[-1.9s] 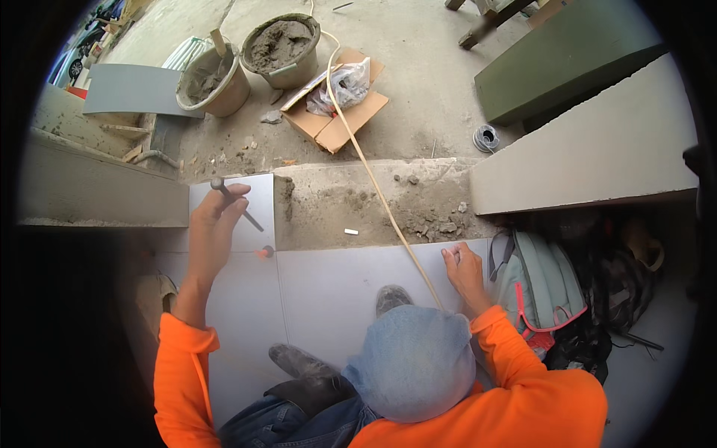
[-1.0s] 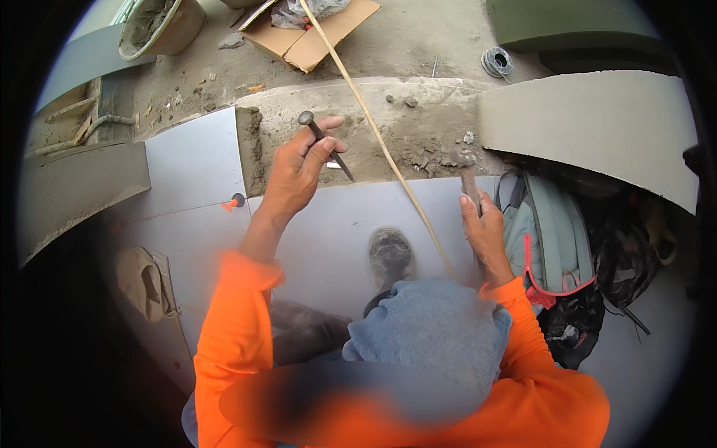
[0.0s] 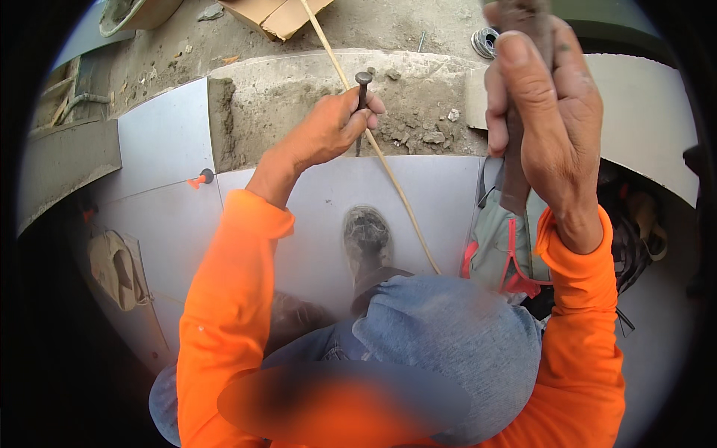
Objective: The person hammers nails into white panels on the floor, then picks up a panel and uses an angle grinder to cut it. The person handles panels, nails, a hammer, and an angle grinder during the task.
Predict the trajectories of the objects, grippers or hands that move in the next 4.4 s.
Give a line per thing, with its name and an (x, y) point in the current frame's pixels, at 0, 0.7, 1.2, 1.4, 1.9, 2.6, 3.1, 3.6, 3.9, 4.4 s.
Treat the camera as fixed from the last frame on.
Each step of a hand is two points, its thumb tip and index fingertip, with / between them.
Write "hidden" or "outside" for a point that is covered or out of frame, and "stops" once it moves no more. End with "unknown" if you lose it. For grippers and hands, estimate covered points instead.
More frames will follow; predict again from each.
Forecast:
large steel nail (chisel): (361, 112) (361, 114) (378, 111) (379, 115) (363, 117) (359, 111) (362, 102) (362, 106) stops
wooden-handled ball-peen hammer: (524, 62) (485, 76) (457, 84) (565, 63) (486, 87) (551, 56) (531, 59) (533, 64) (532, 68) (525, 55)
left hand: (366, 114)/(374, 111) (370, 111)/(374, 108) (390, 110)/(394, 109) (391, 115)/(394, 115) (376, 113)/(381, 109) (375, 103)/(381, 101) (377, 91)/(382, 92) unknown
right hand: (477, 56)/(482, 60) (473, 71)/(470, 93) (455, 109)/(470, 109) (505, 82)/(501, 85) (483, 106)/(488, 125) (544, 56)/(523, 62) outside/(499, 19) (524, 22)/(507, 30) (509, 18)/(497, 39) (491, 47)/(486, 58)

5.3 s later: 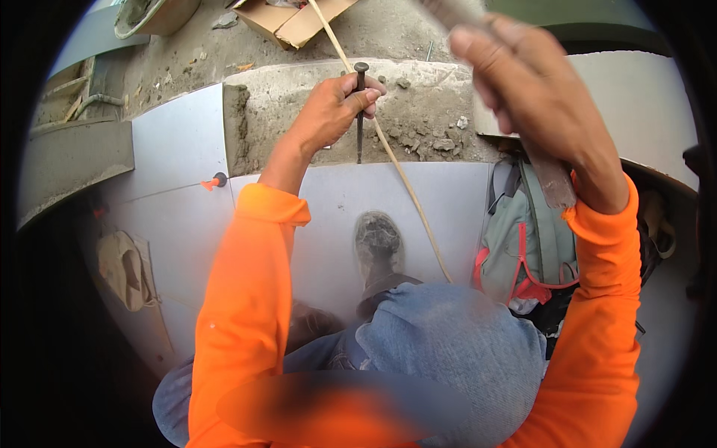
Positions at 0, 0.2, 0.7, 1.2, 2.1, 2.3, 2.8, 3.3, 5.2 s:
large steel nail (chisel): (361, 112) (359, 115) (369, 115) (373, 115) (344, 121) (351, 114) (355, 115) (217, 83) (119, 276)
wooden-handled ball-peen hammer: (493, 56) (478, 74) (534, 80) (556, 71) (472, 100) (490, 78) (515, 63) (358, 210) (338, 241)
left hand: (375, 89)/(379, 92) (374, 101)/(378, 101) (388, 98)/(393, 99) (389, 99)/(390, 101) (353, 114)/(362, 107) (366, 101)/(374, 97) (373, 102)/(376, 105) (227, 62)/(254, 58) (137, 305)/(137, 280)
right hand: (455, 38)/(474, 69) (451, 70)/(470, 80) (509, 54)/(501, 77) (518, 50)/(512, 68) (459, 113)/(470, 135) (474, 68)/(479, 100) (464, 40)/(473, 50) (381, 221)/(390, 206) unknown

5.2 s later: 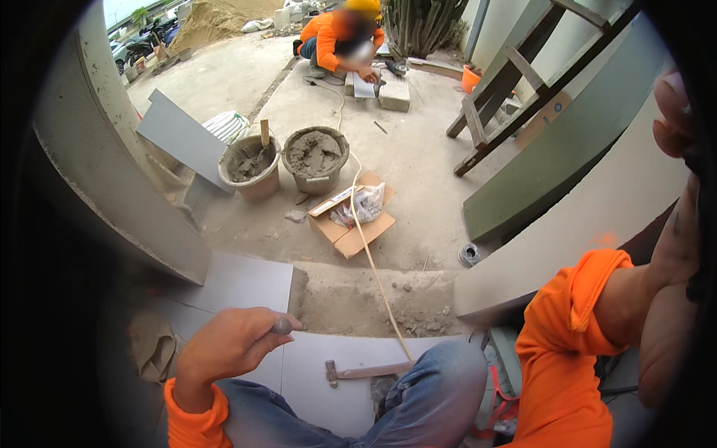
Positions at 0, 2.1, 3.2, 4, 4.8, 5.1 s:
large steel nail (chisel): (282, 326) (71, 290) (320, 296) (335, 303) stops
wooden-handled ball-peen hammer: (367, 372) (367, 372) (393, 306) (371, 276) (367, 279) (390, 238)
right hand: (659, 233)/(671, 104) (430, 256)/(432, 238) (397, 319)/(401, 308) (375, 282)/(385, 283) (378, 276)/(390, 276) (398, 252)/(402, 262)

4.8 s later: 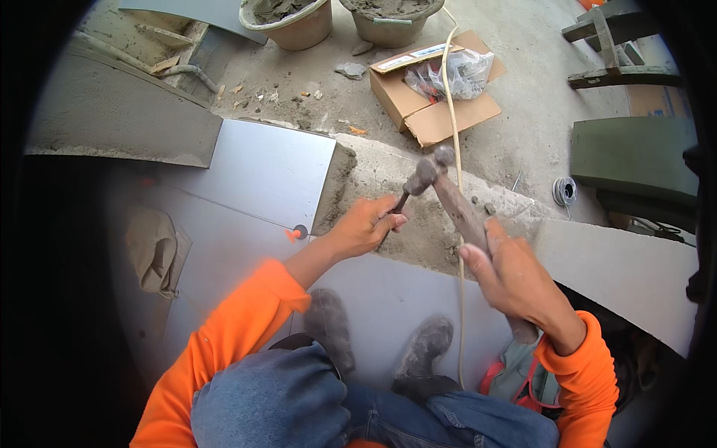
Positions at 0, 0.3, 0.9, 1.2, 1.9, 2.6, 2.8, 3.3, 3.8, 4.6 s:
large steel nail (chisel): (392, 217) (395, 213) (395, 213) (395, 209) (398, 216) (388, 215) (381, 209) (379, 204) (384, 202) (382, 197)
wooden-handled ball-peen hammer: (466, 222) (563, 195) (542, 193) (556, 181) (481, 220) (544, 221) (526, 224) (531, 195) (509, 170) (510, 130)
left hand: (401, 217)/(405, 214) (402, 215)/(405, 212) (404, 213)/(407, 212) (403, 213)/(405, 212) (404, 218)/(406, 216) (396, 212)/(396, 212) (392, 209)/(393, 209) (388, 202)/(388, 204) (394, 197)/(391, 206) (381, 200)/(384, 222)
right hand: (484, 217)/(498, 216) (552, 206)/(537, 214) (526, 195)/(517, 198) (529, 205)/(521, 206) (486, 220)/(489, 238) (510, 206)/(501, 212) (507, 206)/(503, 217) (516, 182)/(506, 200) (500, 176)/(499, 196) (502, 169)/(501, 179)

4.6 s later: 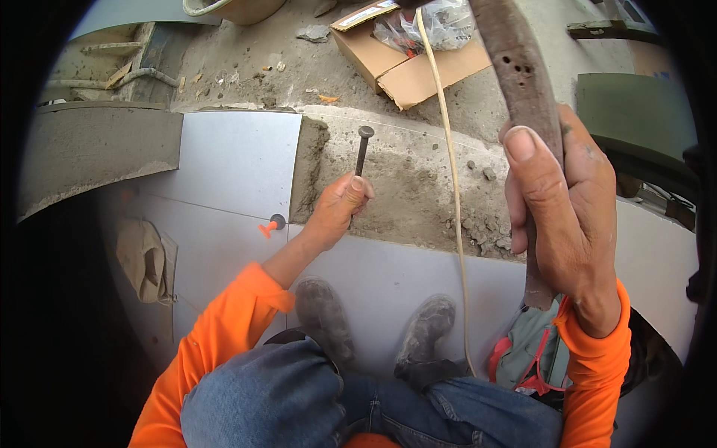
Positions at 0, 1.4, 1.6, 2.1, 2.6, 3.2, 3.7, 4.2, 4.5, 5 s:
large steel nail (chisel): (360, 174) (318, 209) (319, 265) (339, 305) (336, 301) stops
wooden-handled ball-peen hammer: (532, 112) (441, 243) (433, 252) (436, 259) (447, 253) (442, 260) (445, 260) (443, 260) (443, 258) (436, 259)
left hand: (358, 178)/(366, 202) (306, 206)/(325, 232) (313, 267)/(318, 286) (336, 305)/(318, 324) (332, 301)/(318, 321) stops
right hand: (504, 148)/(502, 156) (438, 267)/(453, 265) (432, 275)/(446, 274) (439, 277)/(453, 279) (442, 278)/(454, 280) (444, 285)/(458, 284) (448, 284)/(462, 282) (445, 285)/(459, 283) (444, 284)/(458, 283) (436, 283)/(451, 282)

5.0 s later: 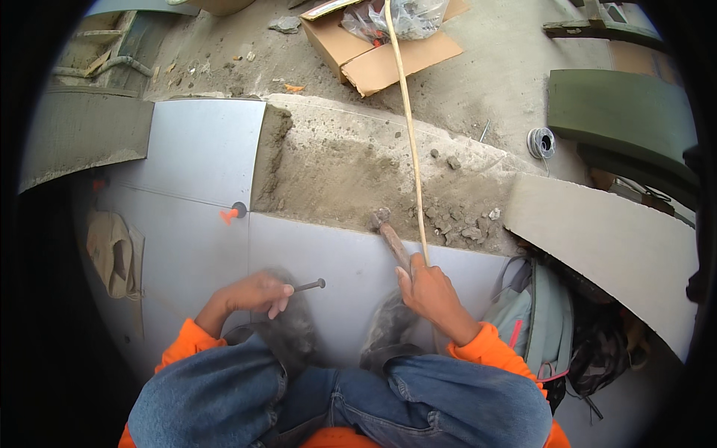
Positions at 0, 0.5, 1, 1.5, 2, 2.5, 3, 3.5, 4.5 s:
right hand: (399, 273)/(416, 272) (399, 271)/(415, 267) (403, 273)/(420, 273) (413, 278)/(428, 274) (390, 261)/(405, 259) (394, 264)/(410, 263) (397, 270)/(414, 269) stops

